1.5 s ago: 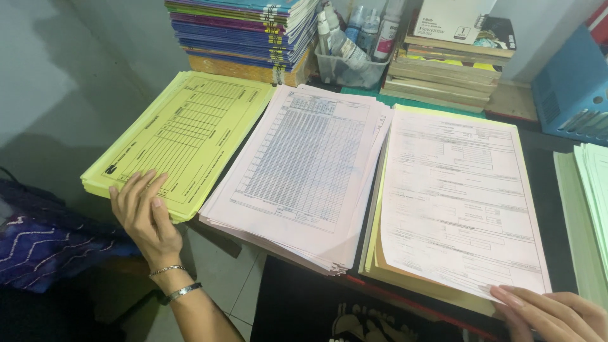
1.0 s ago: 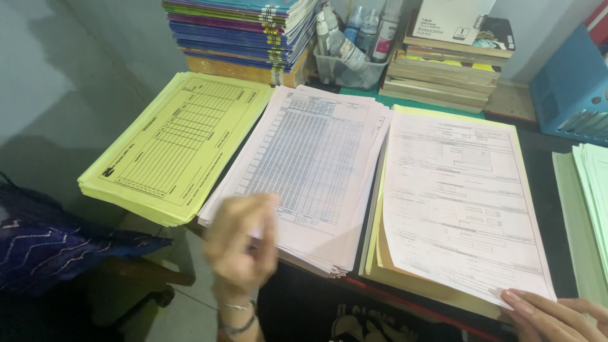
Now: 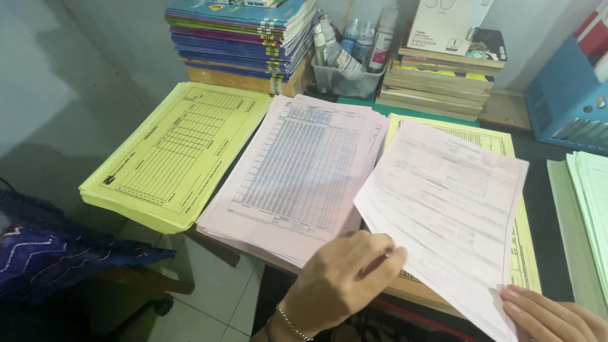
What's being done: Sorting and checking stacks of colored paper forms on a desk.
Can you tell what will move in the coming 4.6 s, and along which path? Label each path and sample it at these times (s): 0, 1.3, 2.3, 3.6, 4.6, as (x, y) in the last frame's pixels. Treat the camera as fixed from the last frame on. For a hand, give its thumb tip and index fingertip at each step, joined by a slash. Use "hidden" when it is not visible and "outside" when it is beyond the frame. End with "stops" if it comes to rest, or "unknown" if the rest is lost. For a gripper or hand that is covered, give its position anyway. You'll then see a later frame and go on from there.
pink printed form with boxed sections: (450, 215) (295, 172) (306, 187) stops
yellow form with dense black table: (465, 141) (465, 141) (465, 141) (455, 209) (450, 223)
left hand: (395, 256)/(399, 250) (230, 219)/(241, 209) (268, 265)/(270, 234) (272, 262)/(270, 233) (441, 306)/(444, 294)
right hand: (502, 331)/(503, 302) (487, 331)/(493, 302) outside/(484, 310) outside/(476, 303) (495, 328)/(491, 310)

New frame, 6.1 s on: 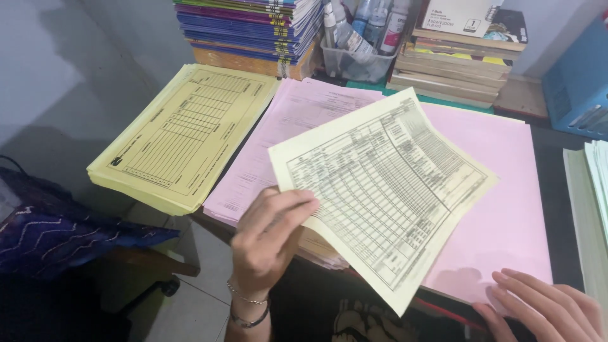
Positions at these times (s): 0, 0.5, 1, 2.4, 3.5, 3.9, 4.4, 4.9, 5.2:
yellow form with dense black table: (382, 185) (303, 158) (177, 126) (182, 134) (180, 133) (186, 134) stops
blank pink sheet: (494, 214) (494, 214) (494, 214) (494, 214) (494, 214) (462, 200) (465, 199) (465, 205) (462, 204)
left hand: (312, 215)/(312, 203) (230, 191)/(212, 186) (124, 203)/(128, 179) (125, 191)/(129, 177) (146, 191)/(154, 170) (145, 191)/(157, 172) (266, 226)/(276, 203) (462, 323)/(481, 290) (449, 290)/(462, 273)
right hand: (475, 300)/(492, 285) (471, 291)/(480, 288) (476, 290)/(480, 285) (472, 293)/(477, 283) (488, 290)/(476, 283) (503, 305)/(490, 296) (513, 305)/(503, 296) (519, 303)/(513, 298) (502, 311)/(506, 298)

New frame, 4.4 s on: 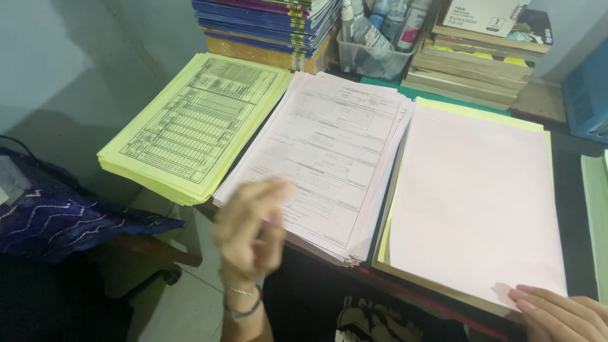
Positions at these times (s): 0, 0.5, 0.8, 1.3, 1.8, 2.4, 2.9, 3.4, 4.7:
blank pink sheet: (477, 201) (482, 207) (478, 206) (423, 170) (335, 149) (337, 155) (319, 154) (324, 163) (320, 166)
yellow form with two small tables: (494, 115) (494, 115) (494, 115) (494, 115) (494, 115) (494, 115) (494, 115) (494, 115) (489, 209)
left hand: (279, 219)/(289, 196) (475, 326)/(497, 294) (464, 292)/(480, 275) (359, 217)/(364, 210) (271, 183)/(275, 171) (284, 211)/(295, 197) (271, 210)/(281, 200) (299, 249)/(297, 209) (447, 286)/(456, 285)
right hand: (521, 311)/(512, 301) (530, 309)/(524, 303) (511, 316)/(517, 303) (490, 311)/(497, 298) (485, 309)/(494, 297) (487, 306)/(493, 297) (485, 308)/(494, 298) (488, 310)/(494, 297) (515, 325)/(515, 312)

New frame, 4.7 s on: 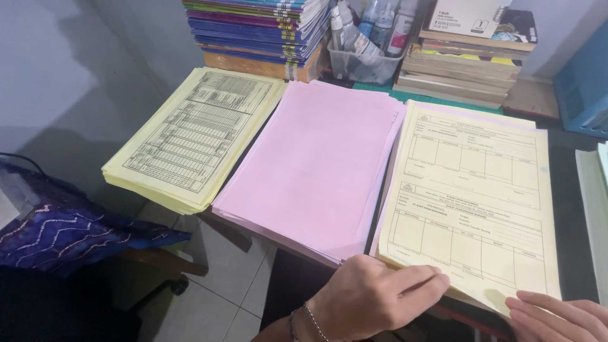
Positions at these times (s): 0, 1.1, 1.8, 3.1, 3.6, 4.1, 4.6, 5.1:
yellow form with two small tables: (469, 204) (423, 188) (208, 129) (190, 132) (193, 132) stops
pink printed form with text rows: (494, 116) (494, 116) (494, 116) (494, 116) (494, 116) (494, 116) (459, 197) (465, 195)
left hand: (434, 282)/(443, 280) (354, 227)/(358, 215) (165, 180)/(167, 180) (153, 185)/(154, 172) (154, 191)/(156, 171) (171, 189)/(176, 169) (171, 192)/(176, 171) (173, 186)/(174, 166)
right hand: (513, 321)/(512, 307) (502, 303)/(509, 296) (486, 308)/(488, 293) (490, 303)/(488, 290) (490, 303)/(488, 291) (499, 304)/(497, 287) (511, 303)/(503, 291) (528, 295)/(510, 292)

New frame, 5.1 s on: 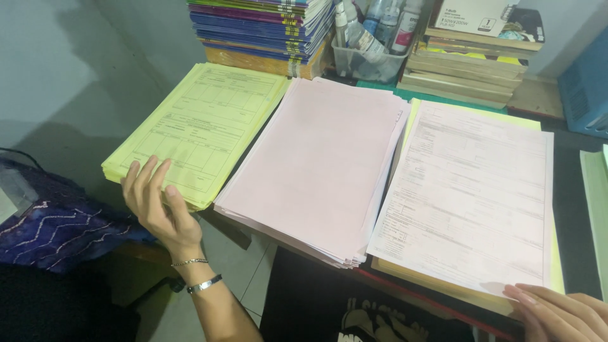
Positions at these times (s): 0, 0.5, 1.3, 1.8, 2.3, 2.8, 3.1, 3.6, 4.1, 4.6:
pink printed form with text rows: (468, 196) (466, 196) (427, 182) (313, 144) (329, 151) (328, 156) (326, 160) (321, 166) (315, 165) (315, 163)
left hand: (171, 185)/(173, 164) (446, 304)/(458, 278) (375, 228)/(377, 221) (281, 189)/(283, 178) (279, 202)/(294, 191) (295, 232)/(296, 204) (302, 252)/(303, 214) (306, 259)/(304, 220) (308, 253)/(299, 204) (307, 246)/(297, 200)
right hand: (528, 295)/(511, 292) (525, 304)/(517, 298) (500, 304)/(503, 292) (498, 303)/(502, 291) (499, 305)/(502, 290) (484, 308)/(489, 292) (482, 308)/(485, 288) (484, 302)/(487, 289) (482, 303)/(487, 289) (489, 302)/(488, 289)

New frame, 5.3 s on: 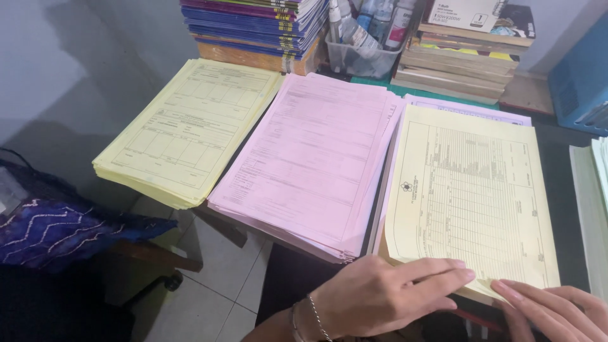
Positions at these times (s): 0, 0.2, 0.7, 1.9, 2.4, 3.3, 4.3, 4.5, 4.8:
yellow form with round emblem: (468, 201) (467, 202) (459, 203) (165, 121) (191, 124) stops
left hand: (443, 296)/(464, 274) (436, 273)/(443, 271) (437, 269)/(444, 270) (135, 178)/(134, 193) (154, 181)/(160, 168) (168, 188)/(175, 174) (175, 187)/(180, 167) stops
right hand: (506, 293)/(498, 280) (505, 305)/(496, 286) (496, 318)/(490, 291) (486, 296)/(488, 284) (484, 304)/(487, 286) (484, 300)/(487, 284) (480, 305)/(482, 283) (477, 304)/(480, 277) (483, 300)/(483, 281)

